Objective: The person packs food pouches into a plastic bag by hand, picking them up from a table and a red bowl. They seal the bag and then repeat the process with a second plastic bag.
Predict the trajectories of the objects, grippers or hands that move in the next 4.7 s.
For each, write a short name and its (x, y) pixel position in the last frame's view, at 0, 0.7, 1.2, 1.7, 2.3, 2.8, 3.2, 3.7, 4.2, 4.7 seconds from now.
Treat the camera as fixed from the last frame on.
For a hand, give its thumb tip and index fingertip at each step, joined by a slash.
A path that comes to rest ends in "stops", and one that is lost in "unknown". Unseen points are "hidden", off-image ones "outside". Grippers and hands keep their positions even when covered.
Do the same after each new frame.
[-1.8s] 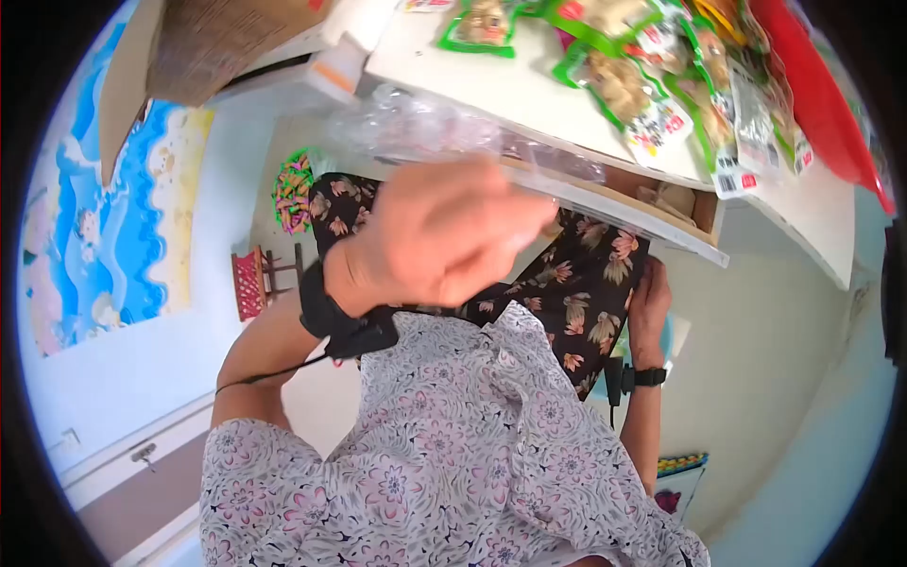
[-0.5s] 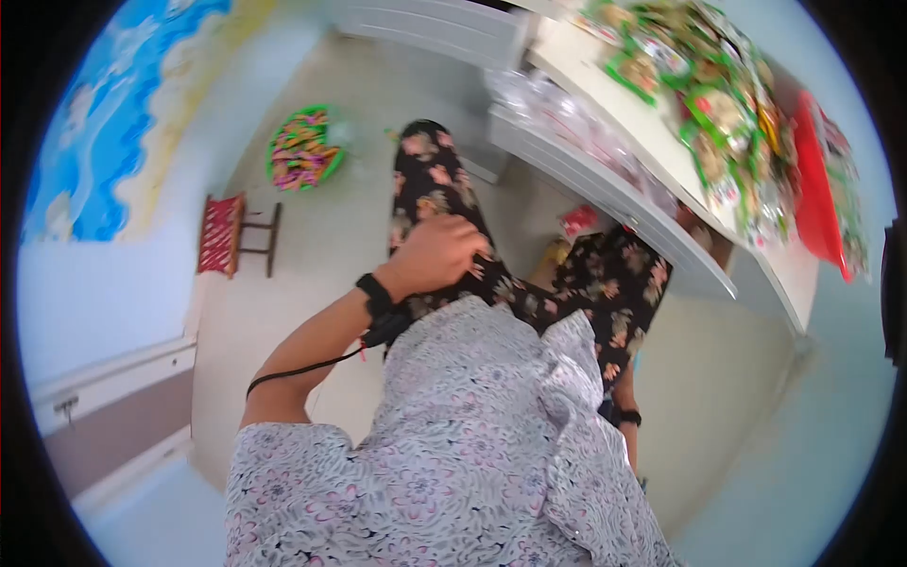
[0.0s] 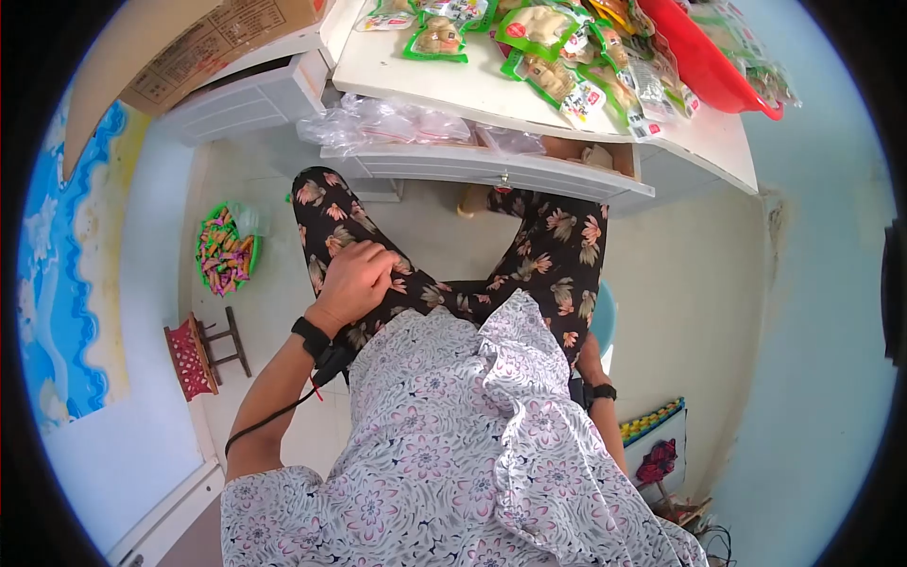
small red food pouch: (435, 220) (435, 220) (435, 220) hidden hidden hidden (564, 244) (614, 306) (606, 310) (606, 310)
left hand: (394, 266)/(399, 262) (415, 263)/(420, 257) (584, 136)/(617, 115) (643, 125)/(652, 78) (615, 114)/(633, 63) (498, 60)/(500, 6) (629, 98)/(630, 57) (635, 103)/(658, 82) (654, 107)/(692, 86) (621, 243)/(633, 242)
right hand: (564, 342)/(571, 322) (577, 319)/(575, 315) (555, 316)/(551, 320) (556, 260)/(554, 255) (536, 255)/(538, 255) (537, 254)/(534, 256) (561, 249)/(562, 248) (610, 300)/(613, 300) (602, 271)/(603, 261) (285, 337)/(282, 327)

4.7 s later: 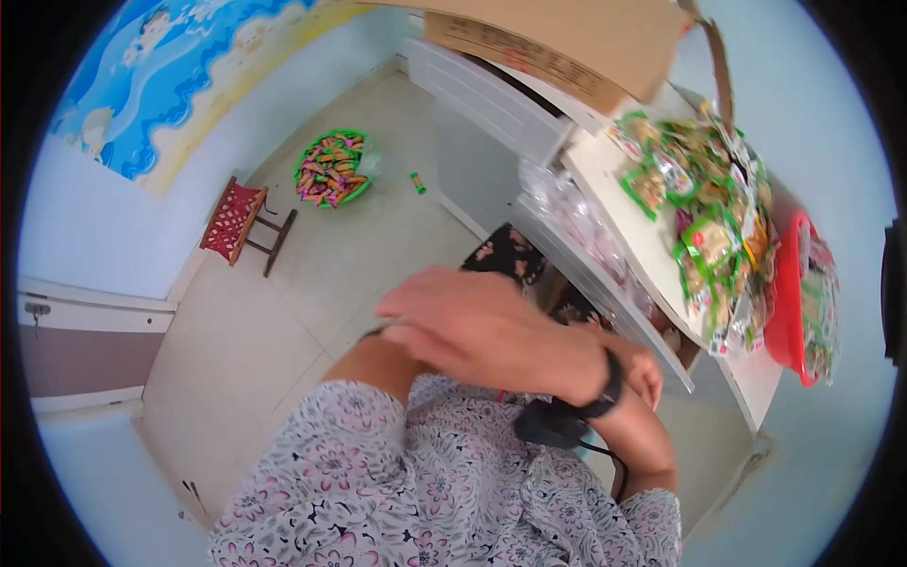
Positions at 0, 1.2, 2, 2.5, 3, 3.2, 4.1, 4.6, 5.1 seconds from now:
pile of green food pouches: (709, 213) (709, 213) (709, 213) (716, 198) (698, 160) (694, 165) (687, 166) stops
clear zip bag: hidden hidden hidden hidden hidden hidden (629, 249) (690, 284) (678, 284)
yellow food pouch: hidden hidden (761, 242) (761, 242) (739, 244) (736, 268) (726, 270) stops
left hand: (641, 407)/(648, 409) (537, 340)/(551, 333) (671, 312)/(704, 302) (685, 264)/(711, 254) (664, 181)/(684, 179) (664, 183)/(685, 179) (618, 259)/(652, 221) (631, 250)/(659, 193) (652, 228)/(644, 205)
right hand: (397, 337)/(394, 323) (214, 522)/(216, 476) (704, 357)/(717, 338) (696, 298)/(710, 277) (676, 216)/(682, 187) (688, 228)/(693, 209) (649, 277)/(655, 267) (757, 344)/(751, 339) (698, 343)/(689, 346)

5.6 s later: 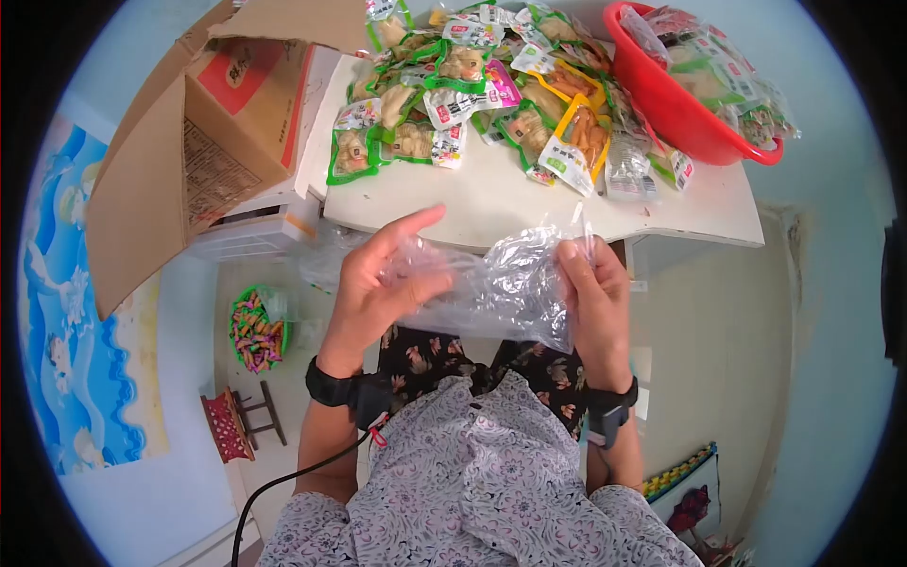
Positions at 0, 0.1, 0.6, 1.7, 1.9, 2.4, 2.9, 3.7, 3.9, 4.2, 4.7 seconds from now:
clear zip bag: (496, 286) (487, 285) (490, 246) (462, 181) (464, 176) (456, 183) (445, 175) (435, 179) (443, 169) (451, 172) (462, 180)
yellow food pouch: (577, 145) (577, 145) (577, 145) (577, 145) (577, 145) (577, 145) (577, 145) (579, 136) (590, 149) (604, 200) (599, 193)
left hand: (435, 264)/(432, 213) (407, 235)/(414, 218) (389, 215)/(399, 201) (508, 207)/(500, 203) (517, 208)/(512, 204) (488, 200)/(497, 205) (480, 202)/(485, 204) (480, 203)/(486, 205) (481, 202)/(486, 205) (481, 203)/(486, 205) (488, 208)/(491, 211)
right hand: (565, 250)/(553, 261) (568, 244)/(556, 260) (600, 213)/(576, 223) (541, 201)/(534, 192) (523, 207)/(524, 197) (519, 218)/(525, 207) (569, 184)/(577, 132) (585, 187)/(588, 156) (615, 203)/(609, 180) (639, 241)/(653, 212) (616, 228)/(636, 214)

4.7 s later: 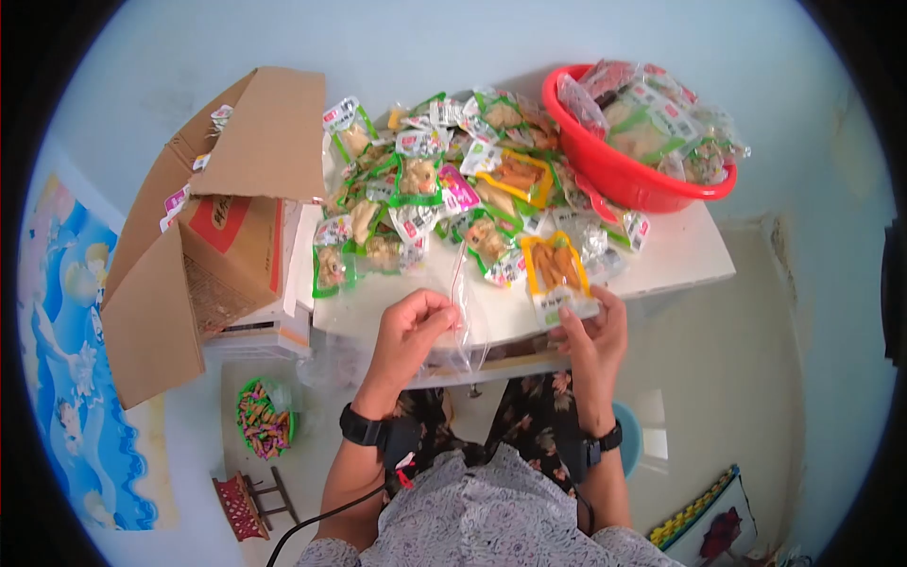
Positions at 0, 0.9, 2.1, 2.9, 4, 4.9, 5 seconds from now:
clear zip bag: (425, 291) (426, 300) (405, 313) (383, 302) (385, 310) (378, 308) (386, 313)
yellow food pouch: (556, 275) (579, 289) (417, 313) (380, 308) (378, 310) (368, 314) (374, 317)
yellow food pouch: (510, 172) (510, 172) (510, 172) (511, 173) (532, 282) (517, 309) (505, 319)
left hand: (450, 312)/(453, 314) (464, 316)/(466, 317) (483, 311)/(478, 313) (448, 306)/(446, 309) (452, 309)/(451, 309) (440, 312)/(437, 306) (449, 315)/(446, 310)
right hand: (570, 309)/(590, 289) (613, 308)/(614, 301) (481, 315)/(478, 311) (529, 194)/(529, 182) (579, 296)/(560, 265) (567, 322)/(552, 305) (550, 323)/(533, 308)

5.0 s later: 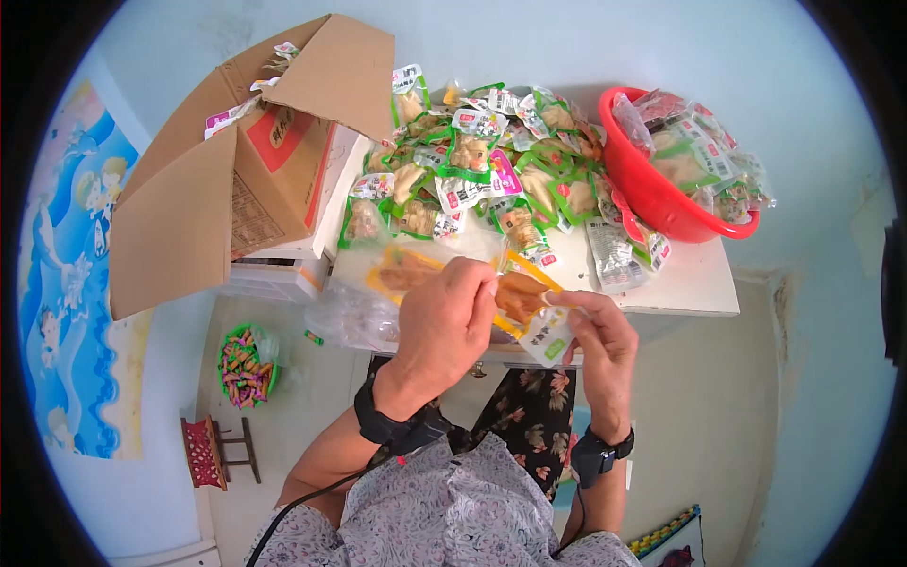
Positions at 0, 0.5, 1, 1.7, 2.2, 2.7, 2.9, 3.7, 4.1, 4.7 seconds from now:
clear zip bag: (425, 269) (436, 270) (433, 267) (420, 259) (421, 260) (431, 267) (431, 270) (447, 276) (437, 276) (420, 284)
yellow food pouch: (405, 274) (414, 277) (409, 279) (408, 282) (406, 281) (410, 282) (413, 283) (417, 288) (410, 292) (398, 296)
yellow food pouch: (529, 305) (455, 262) (421, 251) (392, 224) (395, 225) (426, 242) (439, 250) (463, 258) (448, 260) (395, 268)
yellow food pouch: hidden hidden hidden hidden hidden (562, 168) (569, 300) (564, 285) (574, 302) (502, 285)
left hand: (487, 284)/(486, 278) (513, 288)/(515, 280) (484, 277)/(484, 274) (482, 283)/(479, 279) (483, 282)/(479, 279) (485, 279)/(482, 278) (486, 281)/(485, 280) (490, 282)/(489, 279) (484, 288)/(482, 285) (496, 291)/(495, 287)
right hand: (577, 313)/(565, 295) (489, 271)/(501, 242) (529, 232)/(527, 226) (573, 133)/(575, 134) (580, 139)/(579, 140) (594, 181)/(592, 176) (606, 277)/(603, 270) (586, 322)/(593, 339) (579, 326)/(590, 336) (533, 299)/(544, 296)

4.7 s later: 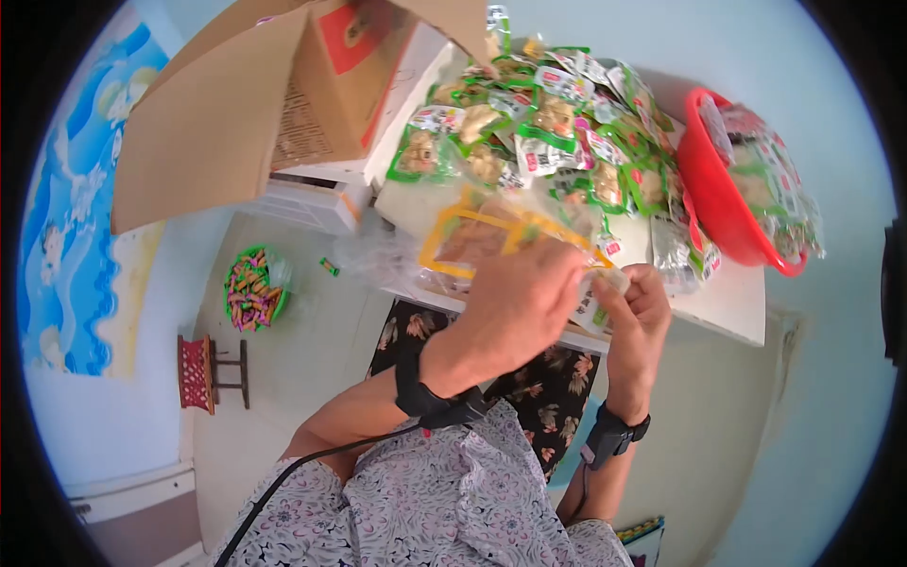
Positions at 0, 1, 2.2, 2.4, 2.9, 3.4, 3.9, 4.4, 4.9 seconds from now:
clear zip bag: (489, 238) (458, 203) (467, 208) (469, 207) (508, 230) (517, 238) (499, 233) (522, 244) (522, 244)
yellow food pouch: (461, 247) (423, 208) (434, 210) (440, 213) (469, 232) (482, 242) (461, 236) (497, 238) (497, 238)
yellow food pouch: (570, 258) (492, 208) (497, 206) (498, 207) (520, 212) (526, 214) (498, 207) hidden hidden
clear bag with yellow pouches: hidden hidden (598, 37) (627, 20) (623, 189) (636, 193) (638, 175) (617, 230) (632, 230)
left hand: (572, 266)/(573, 261) (542, 254)/(538, 250) (552, 261)/(550, 254) (551, 261)/(549, 254) (555, 259)/(551, 256) (561, 273)/(554, 265) (540, 266)/(535, 254) (564, 253)/(556, 206) (607, 245)/(596, 232)
right hand: (598, 281)/(611, 280) (587, 57)/(589, 59) (608, 28)/(610, 32) (658, 22)/(658, 23) (675, 259)/(670, 239) (661, 227)/(677, 203) (672, 201)/(673, 195) (674, 250)/(672, 245) (674, 275)/(671, 265)

